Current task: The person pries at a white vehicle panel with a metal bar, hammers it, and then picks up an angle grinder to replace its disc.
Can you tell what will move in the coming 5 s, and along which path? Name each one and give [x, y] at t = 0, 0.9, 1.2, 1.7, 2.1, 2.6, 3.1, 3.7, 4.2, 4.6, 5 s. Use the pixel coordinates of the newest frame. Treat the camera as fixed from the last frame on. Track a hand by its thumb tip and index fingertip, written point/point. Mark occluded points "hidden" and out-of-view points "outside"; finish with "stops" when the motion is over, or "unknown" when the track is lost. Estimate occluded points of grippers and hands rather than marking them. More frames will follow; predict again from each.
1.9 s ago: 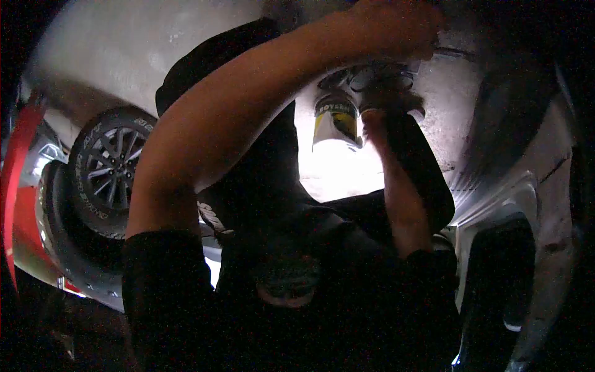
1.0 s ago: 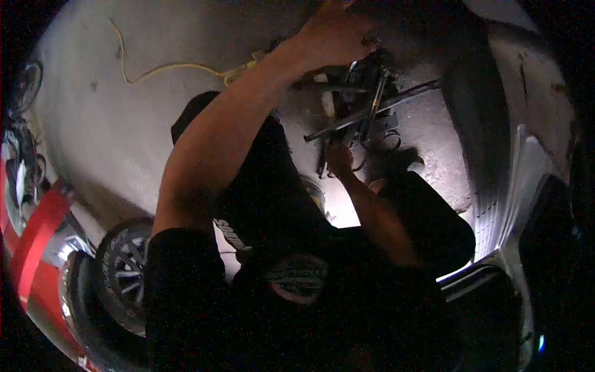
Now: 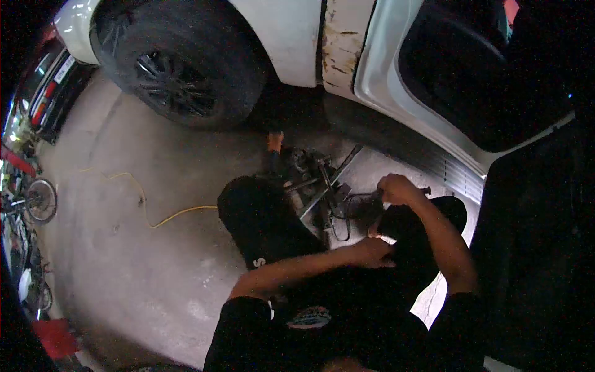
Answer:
curved metal pry bar: [395, 193] [467, 86] [479, 82] [460, 73] [449, 92] [418, 88] [414, 74] [412, 87] [407, 80] [402, 83] [395, 91]
left hand: [390, 261]/[389, 249] [385, 66]/[364, 27] outside [366, 64]/[352, 34] [354, 65]/[338, 46] [351, 59]/[331, 44] [401, 106]/[401, 93] [404, 117]/[406, 105] [398, 112]/[401, 103] [399, 108]/[401, 97] [394, 107]/[396, 98]
right hand: [383, 196]/[383, 188] [447, 137]/[443, 126] [454, 119]/[452, 109] [461, 106]/[458, 94] [442, 143]/[437, 130] [414, 131]/[407, 116] [411, 132]/[403, 121] [418, 138]/[407, 125] [413, 133]/[406, 121] [415, 131]/[407, 119] [413, 128]/[404, 115]

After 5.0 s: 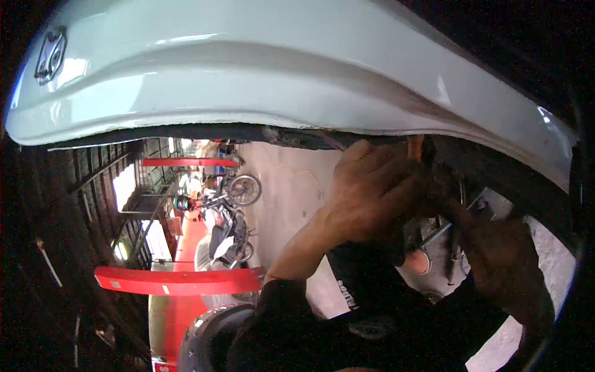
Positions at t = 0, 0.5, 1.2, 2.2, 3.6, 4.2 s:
curved metal pry bar: [404, 179] [406, 193] [409, 176] [388, 173] [399, 158] [406, 198]
left hand: [415, 207]/[421, 185] [415, 215]/[424, 181] [436, 208]/[444, 181] [443, 224]/[451, 205] [433, 188]/[436, 166] [402, 213]/[410, 179]
right hand: [479, 236]/[466, 204] [483, 231]/[468, 200] [500, 230]/[488, 203] [509, 238]/[498, 211] [503, 222]/[493, 186] [488, 239]/[480, 202]

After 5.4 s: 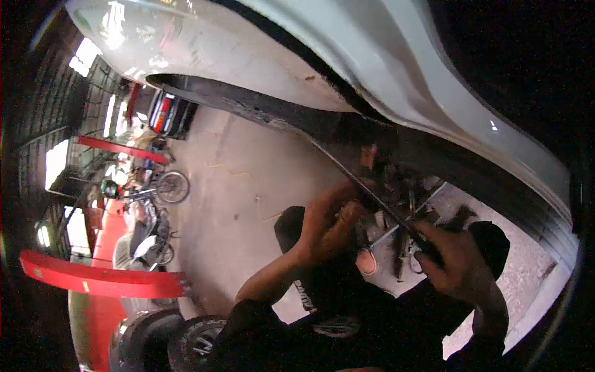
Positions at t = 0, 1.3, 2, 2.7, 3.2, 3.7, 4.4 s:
curved metal pry bar: [364, 189] [489, 122] [491, 120] [472, 130] [481, 141] [474, 131] [476, 121]
left hand: [358, 205]/[363, 183] [413, 121]/[357, 102] [407, 105]/[360, 97] [420, 140]/[373, 107] [324, 101]/[341, 118] [336, 93]/[344, 113] [340, 94]/[348, 108]
right hand: [420, 256]/[415, 222] [479, 197]/[480, 192] [484, 198]/[485, 191] [469, 191]/[470, 186] [474, 195]/[470, 197] [471, 199]/[468, 195] [466, 194]/[462, 195]

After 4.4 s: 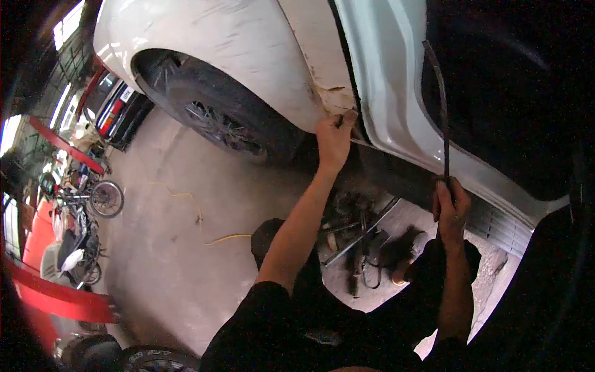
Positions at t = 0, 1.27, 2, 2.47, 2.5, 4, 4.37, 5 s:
curved metal pry bar: [445, 135] [447, 139] [436, 145] [438, 147] [439, 147] [365, 207] [356, 210] [380, 201]
left hand: [355, 108]/[351, 121] [348, 111]/[351, 122] [348, 108]/[350, 123] [351, 107]/[349, 127] [350, 108]/[348, 128] [338, 183]/[337, 176] [343, 192]/[344, 189] [312, 105]/[280, 78]
right hand: [440, 181]/[436, 185] [438, 173]/[436, 172] [431, 177]/[428, 180] [435, 180]/[432, 184] [435, 179]/[432, 183] [370, 225]/[371, 222] [359, 233]/[360, 230] [367, 231]/[367, 230]

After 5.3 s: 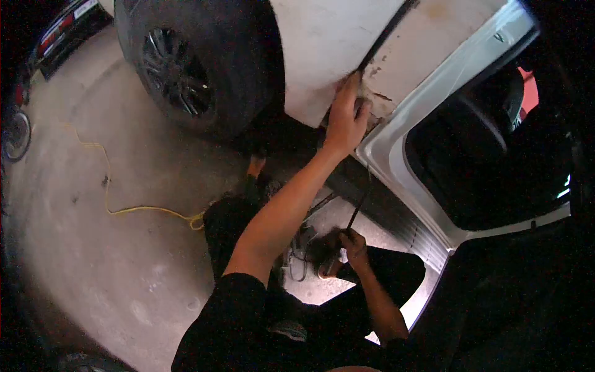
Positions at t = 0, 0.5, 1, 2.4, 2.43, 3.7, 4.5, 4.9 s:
curved metal pry bar: [358, 209] [341, 217] [359, 214] [415, 206] [418, 208] [448, 186] [443, 222] [434, 271]
left hand: [369, 100]/[356, 73] [350, 108]/[343, 87] [352, 108]/[345, 89] [407, 154]/[403, 147] [405, 153]/[401, 147] [361, 77]/[362, 79] [373, 92]/[358, 82] [333, 126]/[329, 122]
right hand: [341, 233]/[339, 232] [333, 239]/[331, 238] [351, 225]/[348, 222] [423, 262]/[428, 251] [426, 262]/[431, 251] [454, 230]/[458, 219] [445, 228]/[449, 215] [434, 279]/[437, 269]

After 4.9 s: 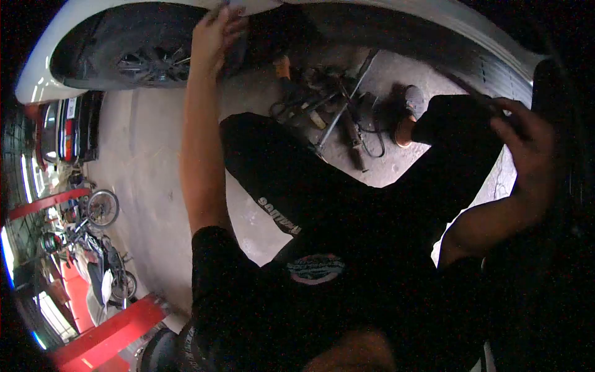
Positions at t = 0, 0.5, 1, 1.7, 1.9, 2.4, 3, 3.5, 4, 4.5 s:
curved metal pry bar: [479, 96] [366, 110] [348, 142] [321, 127] [321, 127] [321, 127] [321, 127] hidden hidden hidden
long flat steel bar: [347, 99] [347, 99] [347, 99] [347, 99] [347, 99] [347, 99] [348, 99] [331, 95] [327, 95] [460, 38]
metal-handled hammer: [345, 93] [345, 93] [345, 93] [345, 93] [343, 95] [366, 89] [380, 106] stops
left hand: [224, 7]/[231, 4] [225, 170]/[229, 165] unknown
right hand: [499, 115]/[498, 96] [368, 116]/[369, 108] [355, 151]/[353, 144] [325, 178]/[327, 174] [330, 112]/[334, 104] [358, 103]/[364, 102] [331, 117]/[324, 110] [325, 100]/[316, 94] [314, 90]/[304, 76] unknown

